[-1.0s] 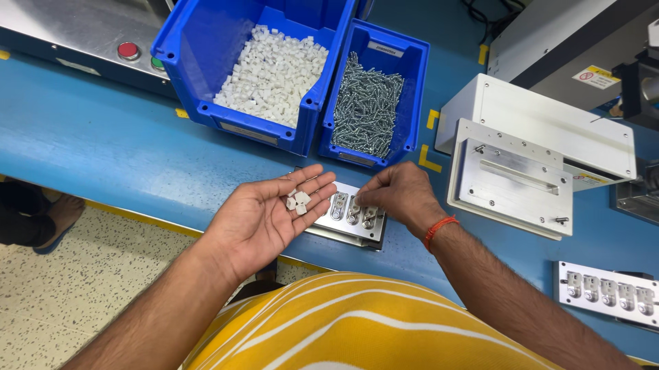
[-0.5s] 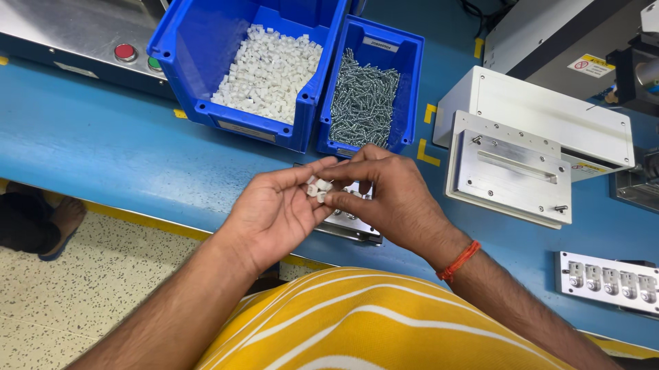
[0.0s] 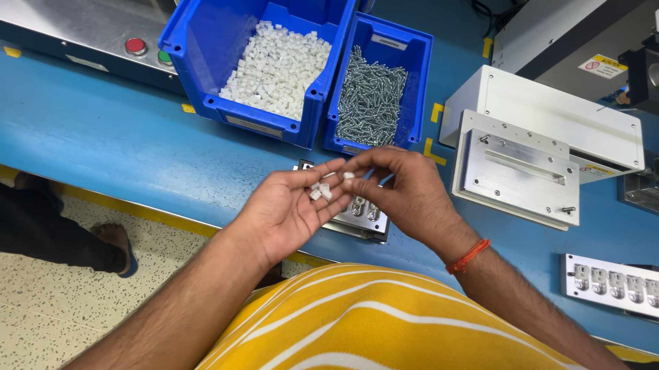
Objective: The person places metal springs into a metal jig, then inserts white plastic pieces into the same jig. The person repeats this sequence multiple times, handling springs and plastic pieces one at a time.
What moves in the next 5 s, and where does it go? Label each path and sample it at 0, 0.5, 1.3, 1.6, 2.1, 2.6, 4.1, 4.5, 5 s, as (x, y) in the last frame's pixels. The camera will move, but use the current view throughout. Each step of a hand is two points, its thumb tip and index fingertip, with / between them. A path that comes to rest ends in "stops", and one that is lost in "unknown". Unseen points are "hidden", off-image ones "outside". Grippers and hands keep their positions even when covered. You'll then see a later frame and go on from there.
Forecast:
handful of white plastic pieces: (320, 191) (301, 199) (270, 211) (275, 202) (288, 190) (309, 187) (267, 202) (276, 206) (288, 210)
small white plastic piece: (348, 176) (349, 186) (347, 187) stops
small white plastic piece: hidden hidden hidden hidden hidden (325, 174) (333, 183) stops
small white plastic piece: hidden hidden hidden hidden hidden hidden (287, 189) (303, 173) (319, 182)
left hand: (320, 170)/(342, 165) (306, 184)/(307, 190) (284, 186)/(295, 187) (274, 188)/(296, 175) (283, 178)/(307, 163) (304, 168)/(324, 153) (280, 183)/(294, 176) (292, 174)/(301, 168) (310, 178)/(316, 176)
right hand: (351, 184)/(351, 170) (352, 192)/(351, 173) (349, 192)/(350, 189) (350, 191)/(350, 189) (339, 178)/(341, 162) (328, 171)/(329, 166) (337, 186)/(338, 181) (335, 176)/(334, 166) (323, 187)/(324, 175)

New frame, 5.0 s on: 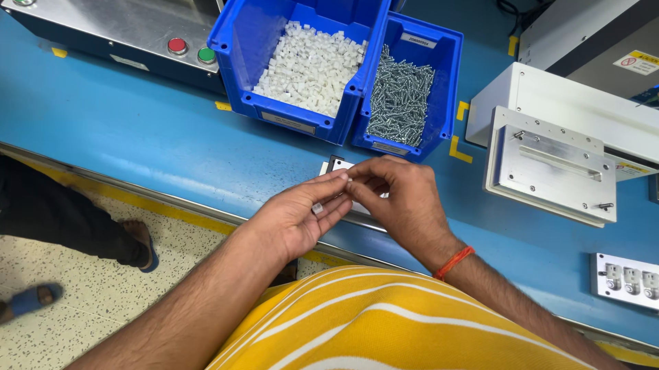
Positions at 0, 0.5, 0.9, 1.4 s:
handful of white plastic pieces: (317, 208) (287, 67) hidden hidden
left hand: (339, 177)/(344, 175) (295, 29)/(309, 37) (321, 27)/(319, 37) (304, 163)/(307, 151)

